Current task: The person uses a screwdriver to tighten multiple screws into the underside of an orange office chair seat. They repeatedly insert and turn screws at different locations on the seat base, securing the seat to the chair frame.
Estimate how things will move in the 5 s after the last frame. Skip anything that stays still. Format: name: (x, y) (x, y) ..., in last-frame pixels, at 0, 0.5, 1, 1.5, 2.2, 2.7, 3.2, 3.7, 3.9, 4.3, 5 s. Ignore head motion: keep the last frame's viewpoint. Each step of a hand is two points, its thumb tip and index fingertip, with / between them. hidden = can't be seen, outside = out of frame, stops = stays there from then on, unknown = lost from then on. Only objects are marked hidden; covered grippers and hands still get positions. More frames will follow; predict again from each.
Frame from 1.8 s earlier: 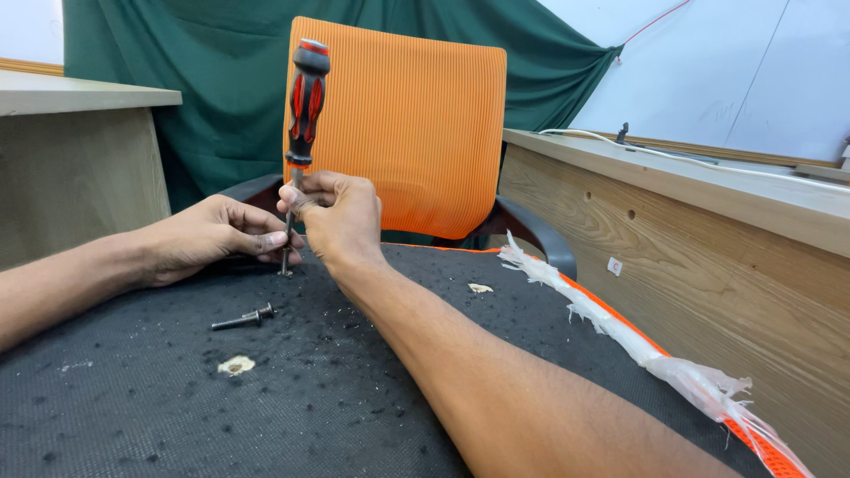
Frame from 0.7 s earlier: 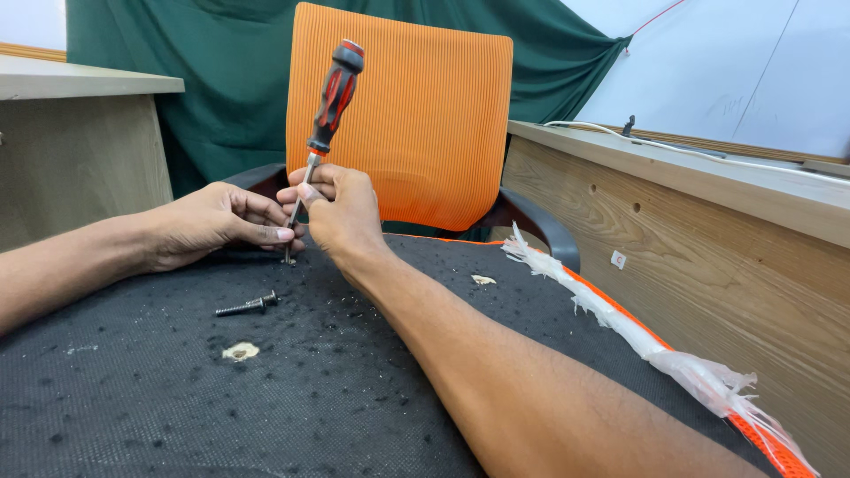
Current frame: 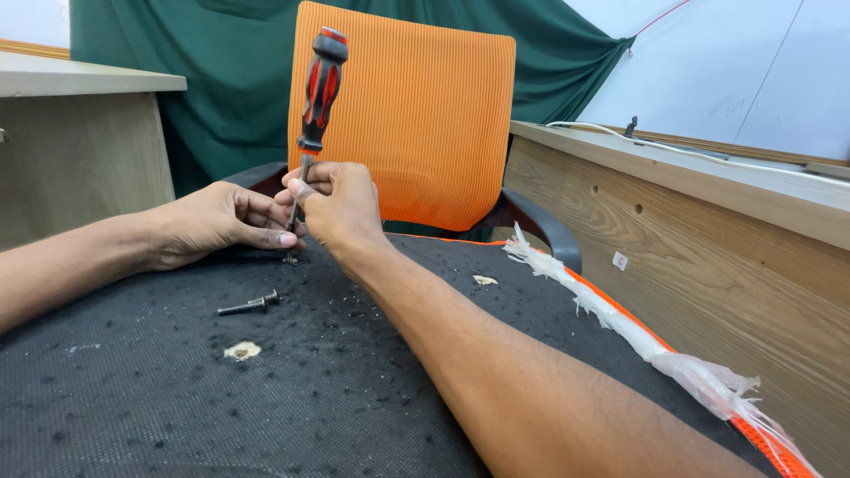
red and black screwdriver: (313, 129) (306, 125) (309, 127) (320, 129) (332, 135) (312, 119) (313, 122) (321, 124) (325, 125) (320, 121) (318, 122)
left hand: (287, 240)/(298, 238) (284, 240)/(297, 234) (288, 241)/(297, 240) (289, 238)/(297, 241) (286, 216)/(300, 217) (287, 218)/(301, 220) (292, 212)/(301, 227) (293, 215)/(303, 216) (303, 219)/(306, 223) (298, 213)/(311, 225) (298, 202)/(308, 218)
right hand: (289, 179)/(289, 180) (282, 176)/(283, 186) (287, 170)/(288, 183) (294, 171)/(297, 176) (291, 178)/(314, 189) (308, 125)/(303, 121) (286, 123)/(293, 123) (295, 141)/(325, 134) (294, 124)/(319, 131) (310, 129)/(306, 117) (314, 137)/(318, 121)

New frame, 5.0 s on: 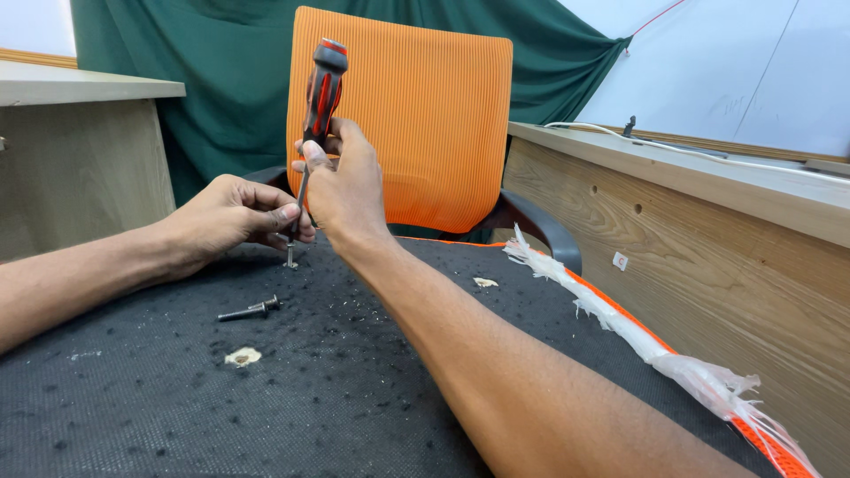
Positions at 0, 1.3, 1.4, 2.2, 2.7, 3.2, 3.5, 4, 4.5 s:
red and black screwdriver: (315, 130) (326, 133) (328, 134) (334, 139) (323, 136) (322, 137) (323, 137) (335, 142) (339, 146)
left hand: (296, 209)/(306, 225) (301, 218)/(304, 221) (299, 216)/(306, 221) (298, 224)/(315, 223) (302, 220)/(301, 230) (304, 220)/(301, 224) (299, 217)/(305, 223) (309, 222)/(303, 229) (306, 221)/(307, 224)
right hand: (310, 145)/(315, 129) (318, 137)/(314, 138) (321, 139)/(321, 136) (316, 146)/(321, 142) (307, 141)/(311, 142) (304, 144)/(323, 141) (313, 146)/(315, 135) (314, 153)/(335, 157) (318, 151)/(334, 148)

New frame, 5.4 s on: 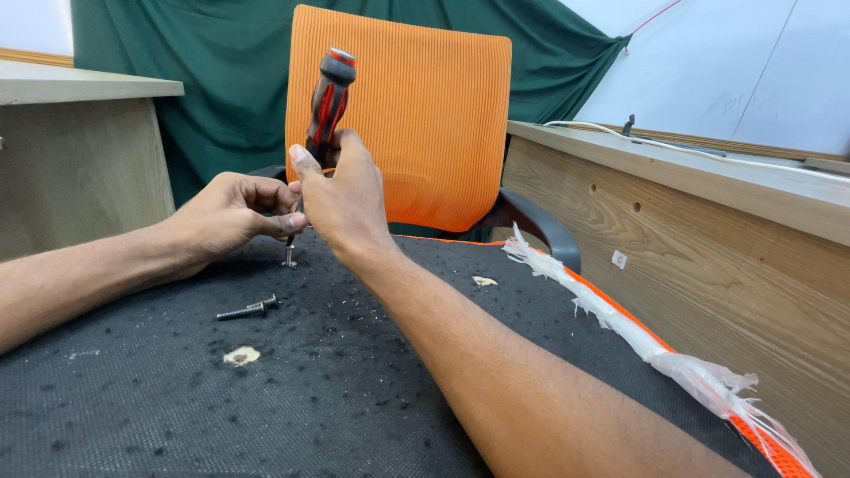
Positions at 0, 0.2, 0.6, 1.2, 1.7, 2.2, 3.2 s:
red and black screwdriver: (319, 135) (334, 141) (329, 138) (337, 141) (337, 142) (338, 143) (328, 137)
right hand: (298, 148)/(314, 149) (311, 145)/(320, 153) (302, 146)/(316, 158) (321, 149)/(328, 153) (316, 150)/(329, 151) (312, 151)/(332, 152) (328, 145)/(332, 138)

